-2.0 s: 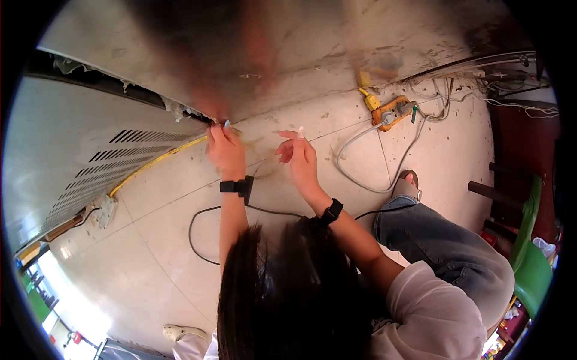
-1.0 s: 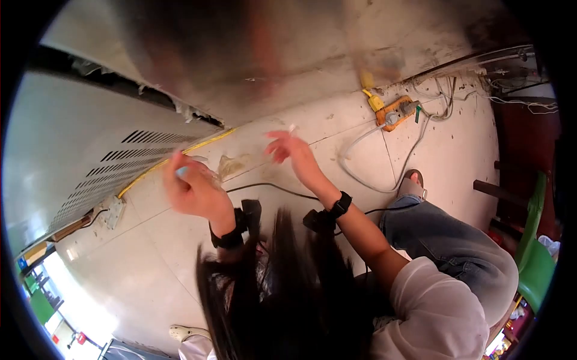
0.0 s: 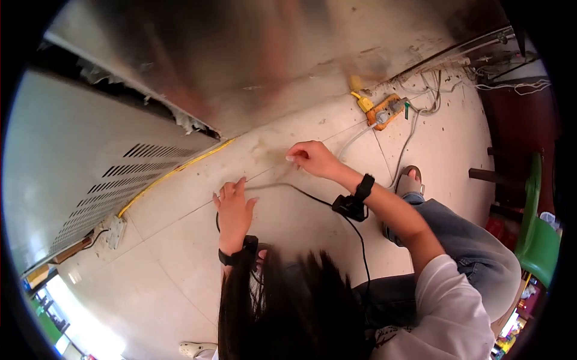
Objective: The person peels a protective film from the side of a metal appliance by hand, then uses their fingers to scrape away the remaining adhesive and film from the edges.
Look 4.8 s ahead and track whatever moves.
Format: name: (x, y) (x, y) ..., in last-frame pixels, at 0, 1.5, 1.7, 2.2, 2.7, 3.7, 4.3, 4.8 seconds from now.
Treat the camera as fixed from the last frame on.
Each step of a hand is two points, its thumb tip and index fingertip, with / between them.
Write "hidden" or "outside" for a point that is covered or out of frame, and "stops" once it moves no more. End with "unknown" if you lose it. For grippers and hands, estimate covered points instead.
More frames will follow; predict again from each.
left hand: (252, 200)/(244, 180) (370, 223)/(362, 210) (407, 206)/(395, 194) (443, 183)/(437, 181) (440, 144)/(439, 130) (373, 90)/(370, 93) (366, 86)/(375, 80) (368, 88)/(375, 88)

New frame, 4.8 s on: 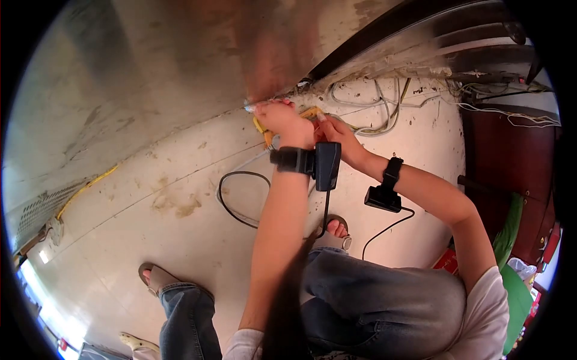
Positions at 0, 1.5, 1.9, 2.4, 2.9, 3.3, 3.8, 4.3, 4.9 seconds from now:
left hand: (262, 103)/(271, 103) (239, 122)/(244, 116) (253, 104)/(269, 100) (252, 108)/(261, 99) (249, 104)/(254, 102) (248, 106)/(253, 101) (253, 106)/(263, 101) (250, 105)/(275, 101) (254, 100)/(264, 93)
right hand: (319, 122)/(311, 130) (280, 110)/(278, 126) (312, 104)/(298, 114) (316, 105)/(302, 113) (319, 102)/(305, 109) (319, 104)/(306, 112) (323, 105)/(308, 112) (327, 107)/(311, 113) (329, 106)/(314, 114)

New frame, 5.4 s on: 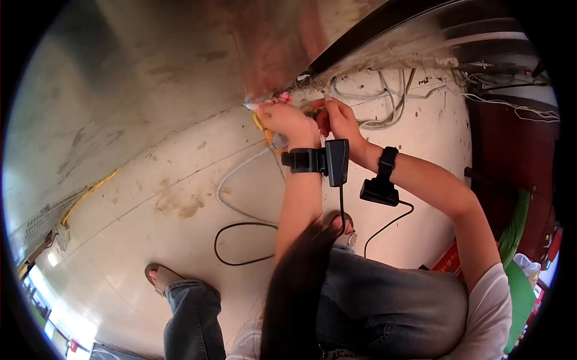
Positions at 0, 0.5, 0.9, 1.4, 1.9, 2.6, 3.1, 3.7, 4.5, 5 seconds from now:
strip of clear protective film: hidden hidden hidden hidden (262, 106) (274, 116) (278, 109) (271, 114) (277, 124) (286, 114)
left hand: (260, 104)/(271, 104) (259, 107)/(274, 107) (259, 108)/(272, 107) (250, 122)/(260, 125) (248, 121)/(247, 118) (272, 101)/(275, 105) (271, 105)/(269, 109) (258, 116)/(259, 112) (242, 141)/(243, 141) (238, 136)/(242, 124)
right hand: (327, 101)/(312, 107) (307, 103)/(301, 105) (288, 112)/(286, 100) (264, 106)/(260, 112) (268, 108)/(267, 116) (280, 125)/(280, 126) (284, 113)/(286, 114) (290, 113)/(304, 125) stops

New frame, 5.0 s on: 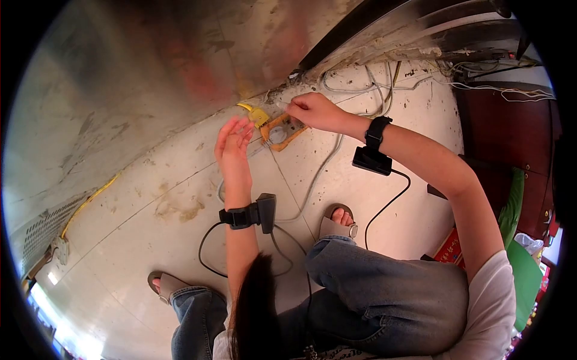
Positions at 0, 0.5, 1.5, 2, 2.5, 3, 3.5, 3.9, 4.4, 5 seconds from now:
strip of clear protective film: (280, 110) (278, 104) (277, 102) (277, 105) (277, 103) (259, 106) (260, 108) (264, 110) (268, 110) (269, 110)
left hand: (236, 132)/(239, 121) (235, 128)/(237, 114) (245, 121)/(247, 109) (267, 100)/(265, 101) (266, 101)/(269, 106) (263, 108)/(264, 112) (264, 110)/(264, 112) (266, 111)/(264, 117) stops
right hand: (286, 109)/(296, 118) (283, 104)/(290, 115) (284, 99)/(280, 111) (285, 105)/(284, 112) (287, 103)/(288, 109) (262, 102)/(266, 105) (265, 96)/(271, 103) (269, 95)/(263, 104) (287, 115)/(281, 98) (284, 110)/(285, 101)

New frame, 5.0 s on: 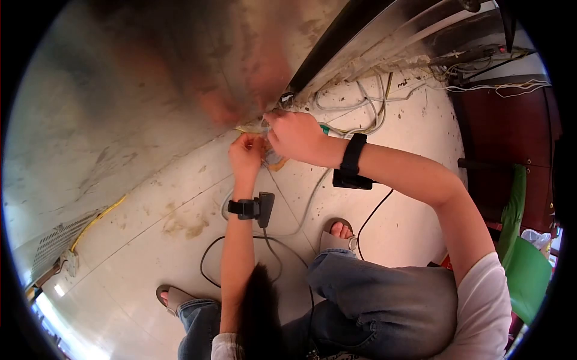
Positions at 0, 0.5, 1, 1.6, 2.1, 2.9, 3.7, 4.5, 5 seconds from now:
left hand: (259, 137)/(260, 139) (258, 138)/(260, 140) (259, 147)/(259, 144) (235, 150)/(233, 138) (257, 135)/(257, 122) (287, 131)/(275, 122) (257, 157)/(248, 138) (250, 131)/(249, 127) (257, 127)/(257, 129)
right hand: (276, 133)/(276, 124) (270, 128)/(270, 124) (255, 129)/(269, 127) (261, 124)/(264, 134) (264, 127)/(267, 134) (273, 134)/(279, 140) (269, 114)/(274, 130) (267, 113)/(266, 131) (267, 121)/(267, 130)

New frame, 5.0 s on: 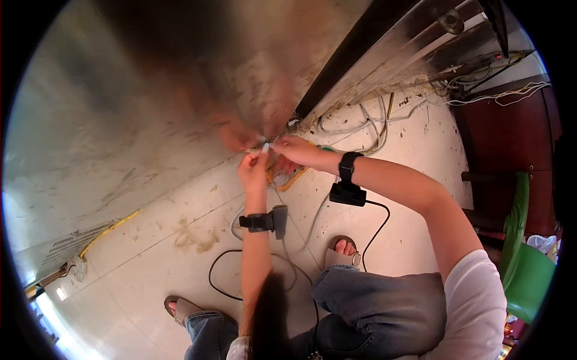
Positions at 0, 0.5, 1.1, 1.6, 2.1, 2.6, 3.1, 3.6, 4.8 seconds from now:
strip of clear protective film: (269, 148) (269, 150) (261, 173) (251, 179) (243, 200) (232, 208) (247, 197) (239, 207) hidden
left hand: (264, 150)/(265, 153) (263, 155)/(264, 157) (257, 170)/(258, 171) (245, 187)/(244, 188) (231, 223)/(232, 221) (236, 210)/(234, 211) (243, 211)/(241, 203) (226, 221)/(232, 219) (192, 242)/(182, 241)
right hand: (273, 145)/(274, 154) (270, 141)/(272, 147) (268, 173)/(273, 178) (257, 170)/(264, 181) (250, 172)/(257, 179) (235, 207)/(234, 196) (258, 187)/(253, 188) (253, 196)/(253, 196) (323, 135)/(325, 138)

